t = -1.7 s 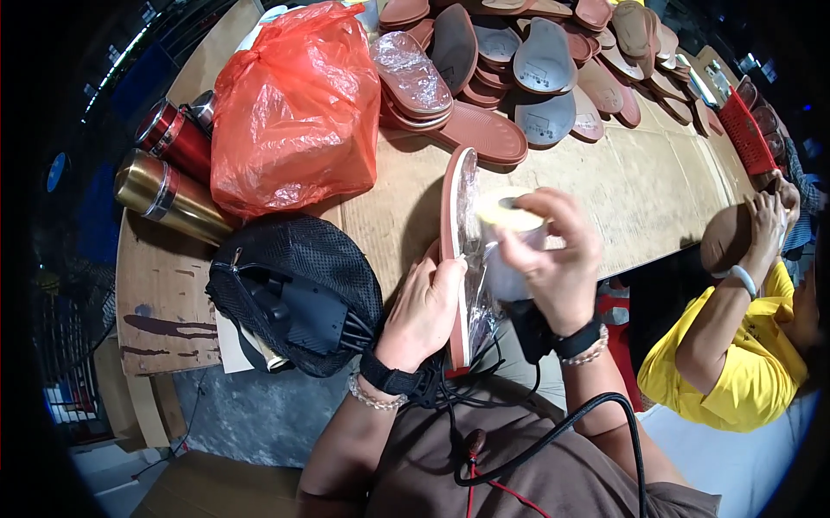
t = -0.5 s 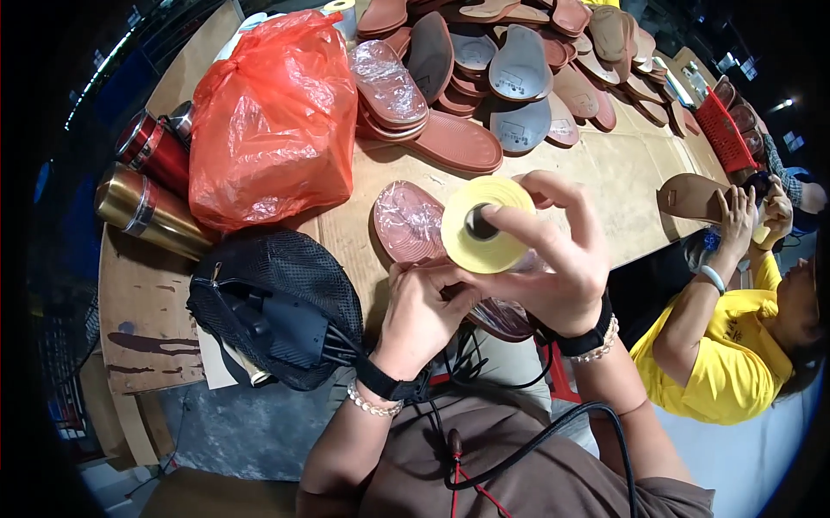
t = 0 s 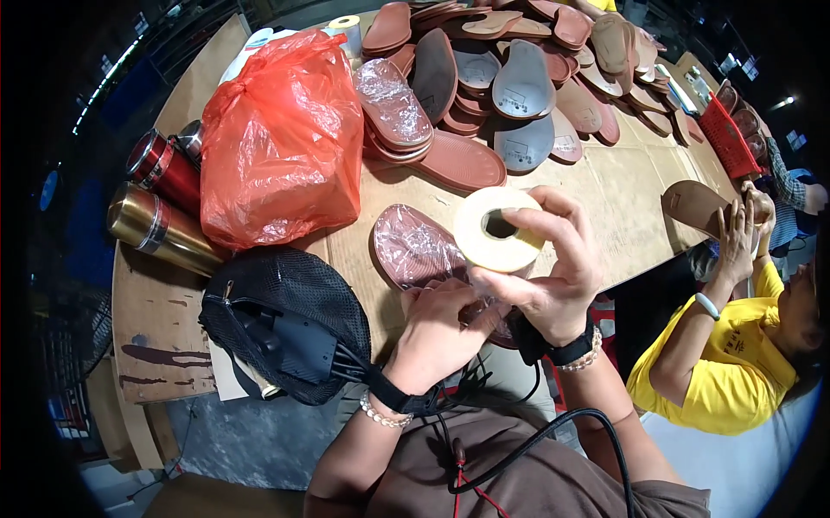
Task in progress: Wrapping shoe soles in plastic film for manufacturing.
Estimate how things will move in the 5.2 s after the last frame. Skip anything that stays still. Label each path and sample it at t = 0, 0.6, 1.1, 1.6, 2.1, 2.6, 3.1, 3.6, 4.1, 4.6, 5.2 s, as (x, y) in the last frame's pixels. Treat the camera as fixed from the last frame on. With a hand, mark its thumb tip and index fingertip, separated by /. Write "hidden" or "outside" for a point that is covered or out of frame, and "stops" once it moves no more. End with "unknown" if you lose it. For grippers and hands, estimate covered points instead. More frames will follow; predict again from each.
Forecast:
film-wrapped reddish-brown shoe sole: (441, 265) (458, 274) (486, 291) (482, 294) (480, 282) (502, 272) (496, 270) (488, 265) (488, 265) (490, 267) (483, 270)
roll of clear plastic film: (499, 236) (628, 138) (411, 154) (373, 161) (383, 178) stops
left hand: (498, 313)/(489, 300) (478, 302)/(478, 295) (538, 317)/(519, 303) (511, 311)/(505, 286) (448, 292)/(439, 246) (483, 271)/(477, 247) (454, 234)/(452, 233) (512, 298)/(527, 277) (526, 277)/(520, 275) (502, 259)/(505, 250) (532, 334)/(533, 277)
right hand: (477, 268)/(515, 207) (639, 106)/(594, 88) (365, 205)/(366, 196) (351, 217)/(357, 211) (508, 335)/(529, 286) (538, 301)/(550, 275) (481, 334)/(481, 314) (572, 297)/(564, 268) (565, 271)/(567, 254) (554, 265)/(558, 251) (538, 275)/(531, 249)

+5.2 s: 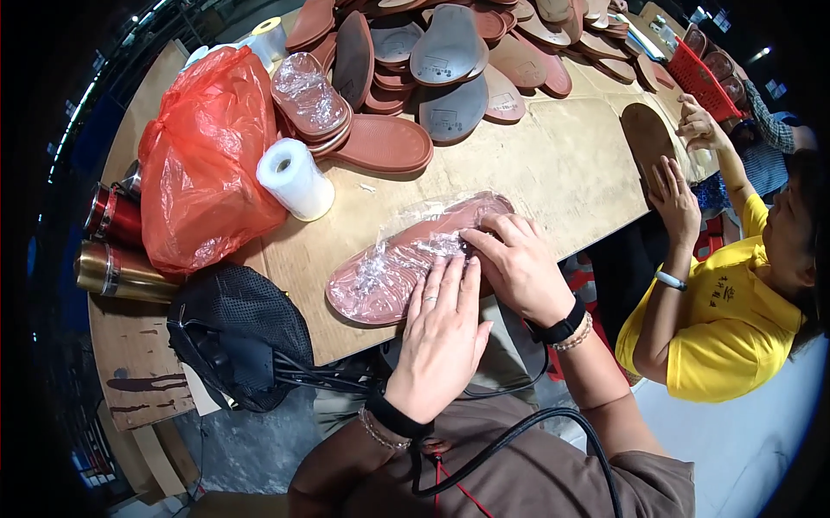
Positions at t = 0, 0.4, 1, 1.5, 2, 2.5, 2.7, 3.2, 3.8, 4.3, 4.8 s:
film-wrapped reddish-brown shoe sole: (418, 256) (414, 257) (418, 257) (421, 257) (420, 256) (469, 269) (460, 255) (444, 254) (453, 251) (451, 249) (430, 260)
left hand: (482, 318)/(471, 257) (466, 311)/(463, 259) (469, 311)/(464, 271) (456, 313)/(453, 277) (457, 309)/(453, 279) (458, 300)/(465, 292) (446, 309)/(436, 266) (477, 303)/(467, 255) (473, 282)/(467, 260) (465, 285)/(460, 251) (412, 277)/(420, 260)
right hand: (481, 253)/(469, 226) (477, 250)/(467, 221) (511, 236)/(513, 208) (503, 287)/(507, 217) (501, 293)/(502, 220) (481, 384)/(508, 335) (453, 397)/(447, 327) (526, 249)/(499, 214) (520, 227)/(514, 220) (515, 192)/(510, 201) (459, 254)/(469, 233)

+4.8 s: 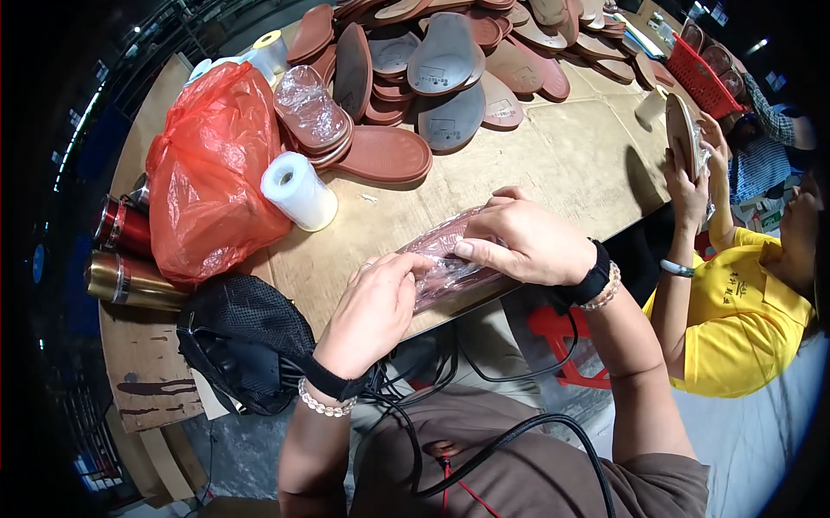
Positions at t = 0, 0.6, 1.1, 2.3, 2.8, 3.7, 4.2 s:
film-wrapped reddish-brown shoe sole: (432, 265) (434, 260) (438, 266) (452, 255) (447, 256) (436, 262) (452, 256)
left hand: (415, 283)/(423, 266) (421, 290)/(433, 277) (419, 280)/(425, 282) (395, 291)/(398, 293) (409, 281)/(416, 275) (396, 283)/(396, 283) (410, 273)/(406, 283)
right hand: (459, 259)/(471, 238) (465, 284)/(472, 276) (444, 253)/(445, 242) (411, 293)/(437, 278) (447, 311)/(455, 274) (470, 262)/(472, 207) (499, 213)/(505, 217)

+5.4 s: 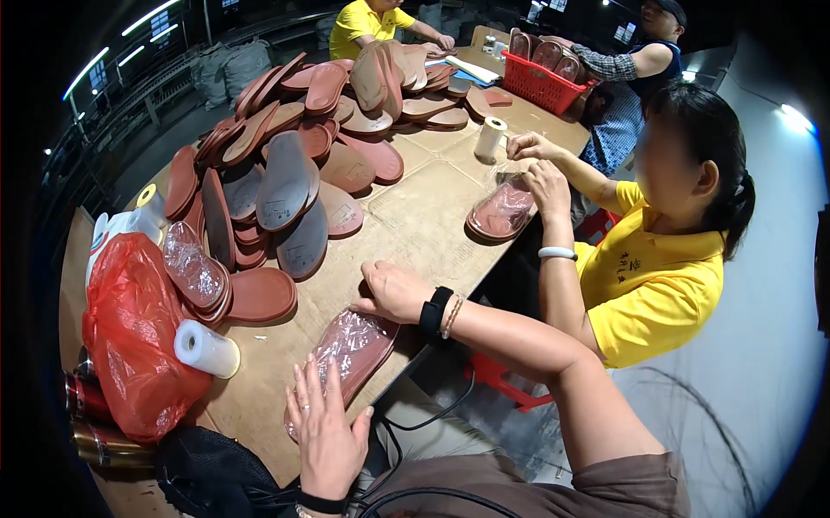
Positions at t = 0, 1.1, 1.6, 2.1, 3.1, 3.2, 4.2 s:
film-wrapped reddish-brown shoe sole: (344, 365) (334, 361) (329, 375) (335, 369) (310, 376) (305, 377) (363, 290)
stack of film-wrapped soles: (196, 272) (196, 272) (196, 272) (196, 272) (204, 250) (202, 248) (314, 326)
left hand: (356, 409)/(317, 363) (378, 404)/(327, 358) (335, 424)/(287, 389) (344, 426)/(292, 393) (295, 411)/(294, 397) (292, 413)/(292, 399) (328, 428)/(307, 387)
right hand: (351, 305)/(374, 277) (365, 371)/(355, 302) (357, 414)/(333, 345) (361, 360)/(361, 303) (211, 248)/(223, 259) (214, 245)/(224, 258) (390, 341)/(369, 330)

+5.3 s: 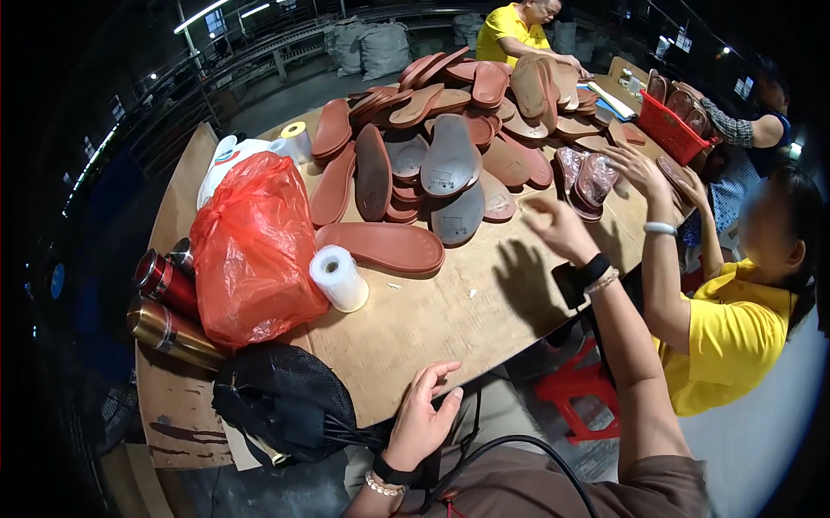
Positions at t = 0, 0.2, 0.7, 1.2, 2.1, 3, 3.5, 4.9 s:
roll of clear plastic film: (338, 278) (338, 278) (338, 278) (338, 278) (485, 225) (504, 369) (489, 364) (497, 369)
reddish-brown shoe sole with tan face: (380, 247) (390, 242) (472, 254) (421, 333) (423, 311) (440, 332) (434, 337) (434, 337)
left hand: (460, 393)/(457, 367) (461, 386)/(460, 362) (436, 375)/(436, 357) (455, 377)/(457, 362) (419, 372)/(408, 329) (436, 377)/(427, 340) (470, 398)/(448, 353) (471, 408)/(442, 348)
right hand: (526, 216)/(532, 199) (411, 276)/(426, 231) (478, 293)/(505, 257) (468, 405)/(469, 355) (521, 239)/(509, 207) (530, 372)/(516, 321) (531, 386)/(521, 302) (516, 395)/(508, 321)

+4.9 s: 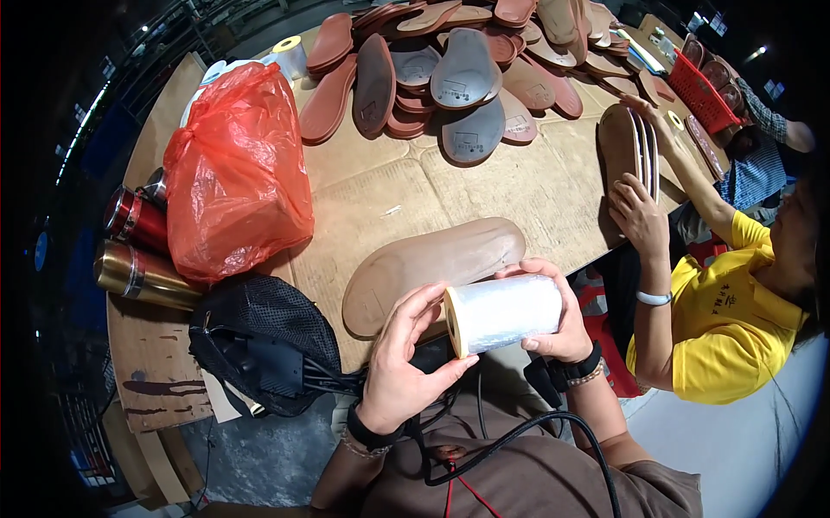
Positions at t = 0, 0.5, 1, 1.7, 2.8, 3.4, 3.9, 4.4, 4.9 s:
roll of clear plastic film: (503, 315) (497, 326) (497, 323) (507, 329) (504, 296) (497, 262) (515, 267) (515, 269) (491, 263)
left hand: (469, 358)/(439, 285) (464, 368)/(441, 288) (470, 372)/(443, 298) (468, 370)/(450, 307) (456, 323)/(456, 284) (464, 300)/(455, 255) (465, 293)/(481, 271) (469, 305)/(490, 284) (438, 286)/(479, 279)
right hand: (523, 347)/(517, 258) (509, 349)/(515, 301) (502, 362)/(529, 274) (510, 364)/(545, 292) (520, 274)/(516, 240) (510, 234)/(509, 205) (524, 252)/(508, 243) (534, 245)/(503, 239) (501, 248)/(484, 241)

